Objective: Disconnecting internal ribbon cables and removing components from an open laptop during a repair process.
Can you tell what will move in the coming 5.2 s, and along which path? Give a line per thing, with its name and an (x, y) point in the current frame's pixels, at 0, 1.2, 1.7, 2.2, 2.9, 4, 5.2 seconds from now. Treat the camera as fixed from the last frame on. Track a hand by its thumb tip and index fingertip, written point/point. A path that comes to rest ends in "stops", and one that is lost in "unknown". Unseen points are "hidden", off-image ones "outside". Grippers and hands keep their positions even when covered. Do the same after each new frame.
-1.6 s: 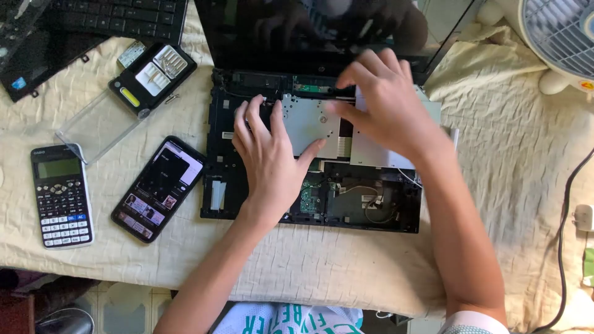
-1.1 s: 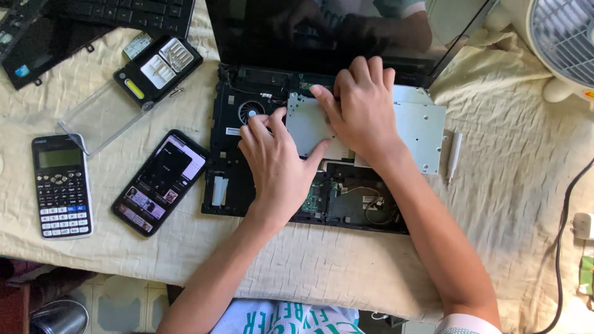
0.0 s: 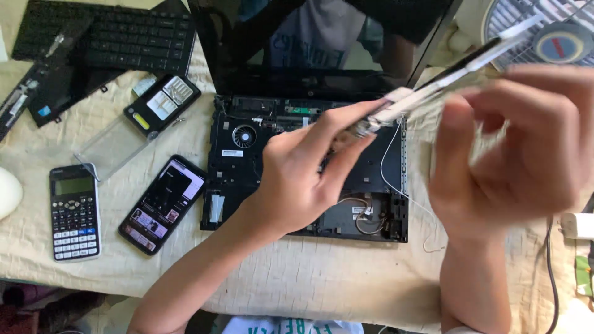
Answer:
silver and black optical disc drive: (432, 85) (394, 87) (399, 89) (402, 94) (405, 91) (406, 86) (387, 79)
left hand: (368, 139)/(375, 104) (385, 135)/(391, 121) (390, 132)/(394, 124) (390, 132)/(397, 128) (389, 135)/(398, 128) (397, 138)/(399, 130) (376, 133)/(375, 113)
right hand: (457, 94)/(470, 101) (394, 196)/(392, 175) (385, 199)/(390, 177) (405, 196)/(395, 186) (387, 220)/(396, 191) (408, 208)/(403, 193) (380, 172)/(384, 167)

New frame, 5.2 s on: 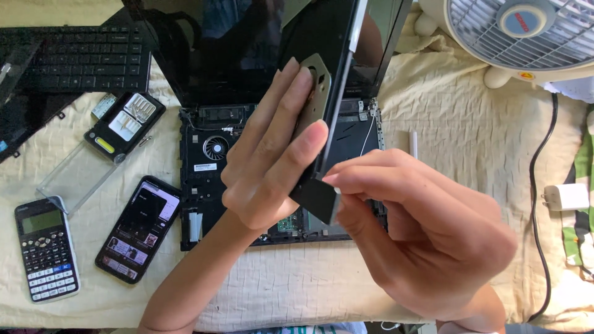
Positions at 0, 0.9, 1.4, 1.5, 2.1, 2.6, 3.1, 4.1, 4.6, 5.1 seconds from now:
silver and black optical disc drive: (327, 83) (305, 68) (307, 68) (305, 69) (298, 65) (294, 68) (292, 68) (282, 66) (269, 64) (273, 67)
left hand: (328, 141)/(316, 123) (296, 131)/(294, 99) (304, 131)/(299, 99) (302, 125)/(295, 98) (300, 136)/(286, 98) (288, 137)/(281, 100) (297, 145)/(282, 98) (271, 126)/(267, 89) (263, 112)/(252, 90) (281, 122)/(255, 90)
right hand: (334, 182)/(336, 178) (312, 157)/(310, 155) (313, 153)/(314, 158) (315, 151)/(314, 158) (302, 156)/(301, 152) (300, 157)/(294, 153) (301, 155)/(294, 153) (288, 152)/(281, 153) (277, 163)/(267, 153) (274, 137)/(270, 152)

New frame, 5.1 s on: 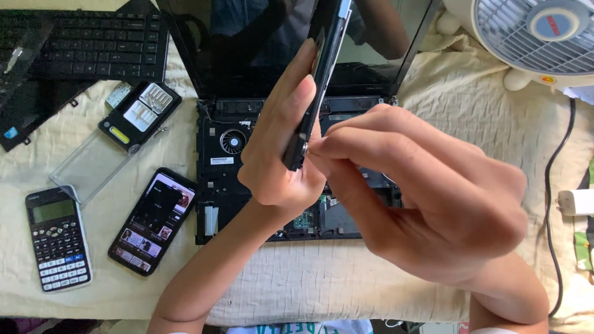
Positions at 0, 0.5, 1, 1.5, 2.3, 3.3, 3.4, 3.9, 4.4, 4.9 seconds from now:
left hand: (324, 120)/(305, 87) (310, 107)/(302, 77) (306, 125)/(299, 80) (314, 138)/(303, 82) (301, 123)/(303, 88) (313, 136)/(308, 83) (310, 125)/(308, 86) (309, 137)/(322, 88) (326, 128)/(317, 85) (315, 135)/(315, 86)
right hand: (329, 137)/(323, 153) (332, 175)/(329, 150) (328, 170)/(328, 151) (315, 135)/(316, 139) (324, 187)/(314, 151) (325, 143)/(324, 150) (329, 140)/(324, 153) (347, 150)/(353, 143) (331, 149)/(336, 153) (328, 148)/(335, 156)

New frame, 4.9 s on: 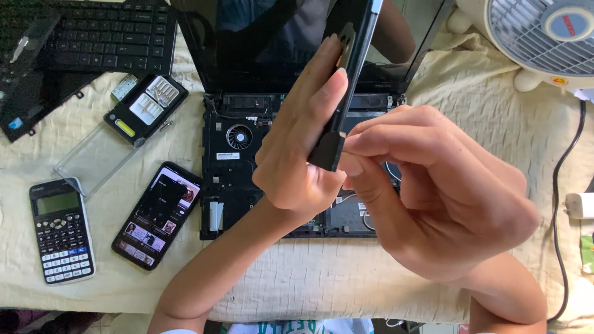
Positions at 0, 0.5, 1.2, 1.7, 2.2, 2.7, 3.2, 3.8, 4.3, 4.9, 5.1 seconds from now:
silver and black optical disc drive: (352, 63) (356, 62) (352, 62) (334, 53) (327, 41) (329, 43) (324, 45) (310, 41) (291, 35) (308, 40) (316, 42)
left hand: (333, 129)/(337, 77) (331, 118)/(341, 77) (323, 119)/(333, 81) (306, 128)/(317, 76) (320, 108)/(301, 64) (320, 131)/(309, 61) (307, 113)/(301, 64) (291, 100)/(288, 60) (292, 98)/(274, 58) (309, 124)/(287, 60) (305, 122)/(301, 58)
right hand: (351, 141)/(357, 149) (354, 144)/(364, 146) (354, 155)/(352, 155) (343, 163)/(338, 143) (314, 128)/(329, 125) (323, 131)/(335, 126) (330, 121)/(326, 127) (324, 136)/(309, 126) (305, 104)/(291, 101) (301, 121)/(302, 116) (309, 126)/(310, 126)

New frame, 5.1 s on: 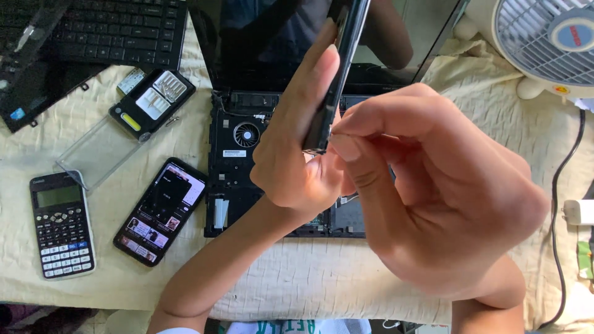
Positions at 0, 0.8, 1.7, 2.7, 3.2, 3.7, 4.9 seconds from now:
silver and black optical disc drive: (345, 46) (353, 42) (366, 42) (367, 46) (362, 46) (366, 45) (369, 46)
left hand: (328, 125)/(328, 62) (317, 112)/(333, 58) (335, 103)/(345, 59) (332, 107)/(347, 63) (312, 136)/(344, 58) (326, 119)/(349, 59) (336, 107)/(350, 63)
right hand: (342, 129)/(341, 129) (378, 122)/(361, 127) (373, 132)/(386, 114) (367, 132)/(380, 121) (373, 136)/(372, 134) (415, 129)/(422, 137) (362, 126)/(383, 117)

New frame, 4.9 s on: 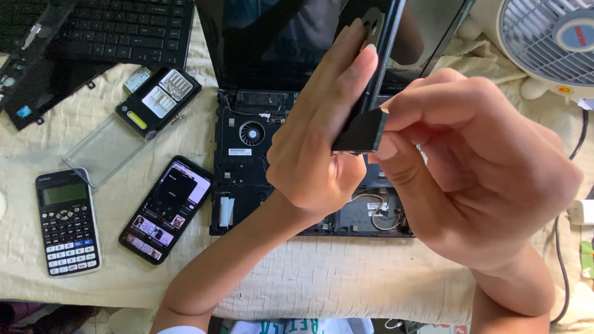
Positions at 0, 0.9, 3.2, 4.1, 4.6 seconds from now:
silver and black optical disc drive: (381, 46) (388, 52) (345, 152) (329, 157) (323, 155)
left hand: (347, 106)/(362, 63) (328, 112)/(371, 66) (299, 141)/(298, 126) (282, 148)/(253, 126) (295, 156)/(254, 133)
right hand: (373, 124)/(393, 116) (433, 128)/(418, 129) outside (289, 91)/(289, 91) (270, 89)/(264, 96)

